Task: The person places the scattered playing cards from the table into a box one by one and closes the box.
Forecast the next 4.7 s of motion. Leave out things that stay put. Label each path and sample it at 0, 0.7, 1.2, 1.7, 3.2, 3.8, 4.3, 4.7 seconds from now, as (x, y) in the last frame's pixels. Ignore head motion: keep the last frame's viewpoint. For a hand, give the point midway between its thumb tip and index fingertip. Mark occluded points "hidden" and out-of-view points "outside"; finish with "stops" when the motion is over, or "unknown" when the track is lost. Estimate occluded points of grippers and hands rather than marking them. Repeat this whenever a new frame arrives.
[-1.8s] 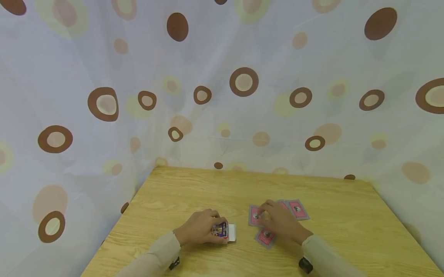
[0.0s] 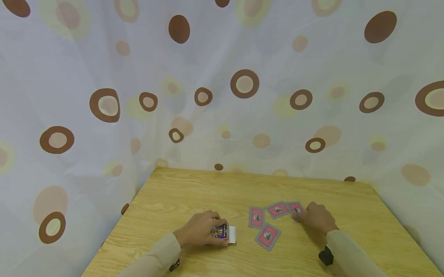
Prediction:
pink-backed playing card: (297, 210) (301, 204) (303, 204) (303, 206) (287, 210) (281, 211) (276, 214) (271, 216)
right hand: (302, 215) (307, 204) (308, 206) (311, 209) (295, 211) (289, 212) (284, 213) (279, 215)

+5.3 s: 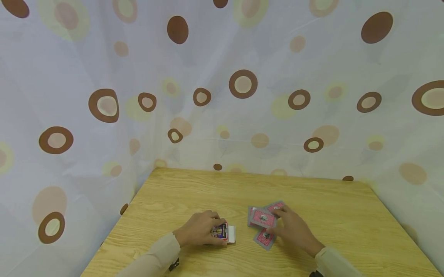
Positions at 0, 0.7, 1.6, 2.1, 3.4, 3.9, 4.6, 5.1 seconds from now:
pink-backed playing card: (264, 219) (256, 221) (246, 229) (242, 231) (233, 231) (230, 231) (229, 231) hidden
right hand: (272, 217) (266, 221) (256, 228) (252, 231) (242, 227) (240, 230) (235, 235) (233, 233)

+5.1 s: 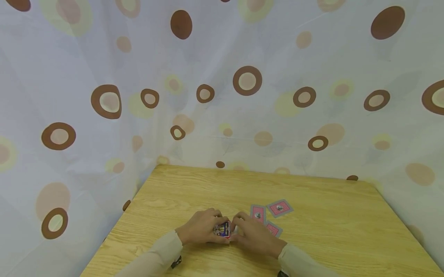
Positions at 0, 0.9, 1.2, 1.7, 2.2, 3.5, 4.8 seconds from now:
pink-backed playing card: (273, 232) (273, 232) (269, 236) (269, 241) (267, 244) (273, 226) (268, 221)
right hand: (235, 231) (260, 229) (270, 230) (274, 231) (271, 234) (277, 229) (275, 219)

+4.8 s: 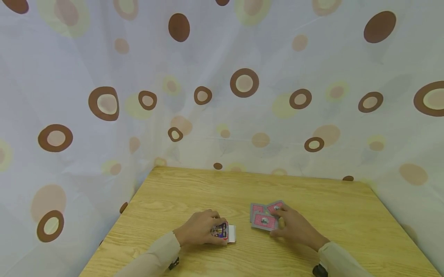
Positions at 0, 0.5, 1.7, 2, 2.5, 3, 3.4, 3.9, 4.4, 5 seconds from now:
pink-backed playing card: (265, 221) (260, 221) (249, 222) (245, 223) (241, 227) (240, 229) (239, 232) (236, 232) (233, 231) (231, 231)
right hand: (273, 220) (269, 220) (258, 222) (255, 223) (251, 226) (250, 229) (249, 230) (245, 228) (242, 230) (239, 234)

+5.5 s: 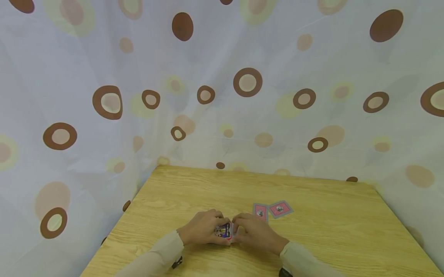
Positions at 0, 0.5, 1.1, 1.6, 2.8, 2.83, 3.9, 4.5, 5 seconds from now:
right hand: (237, 233) (240, 228) (260, 216) (271, 209) (284, 207) (285, 207) (289, 206) (288, 210) (290, 213)

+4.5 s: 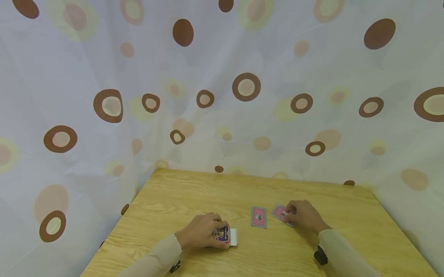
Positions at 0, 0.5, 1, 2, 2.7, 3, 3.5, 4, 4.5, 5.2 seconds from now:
pink-backed playing card: (284, 215) (287, 215) (286, 214) (278, 215) (271, 217) (269, 219) (263, 222) (259, 223) (254, 227) (247, 232)
right hand: (287, 213) (289, 216) (291, 214) (286, 215) (280, 217) (278, 219) (273, 222) (268, 224) (264, 227) (257, 231)

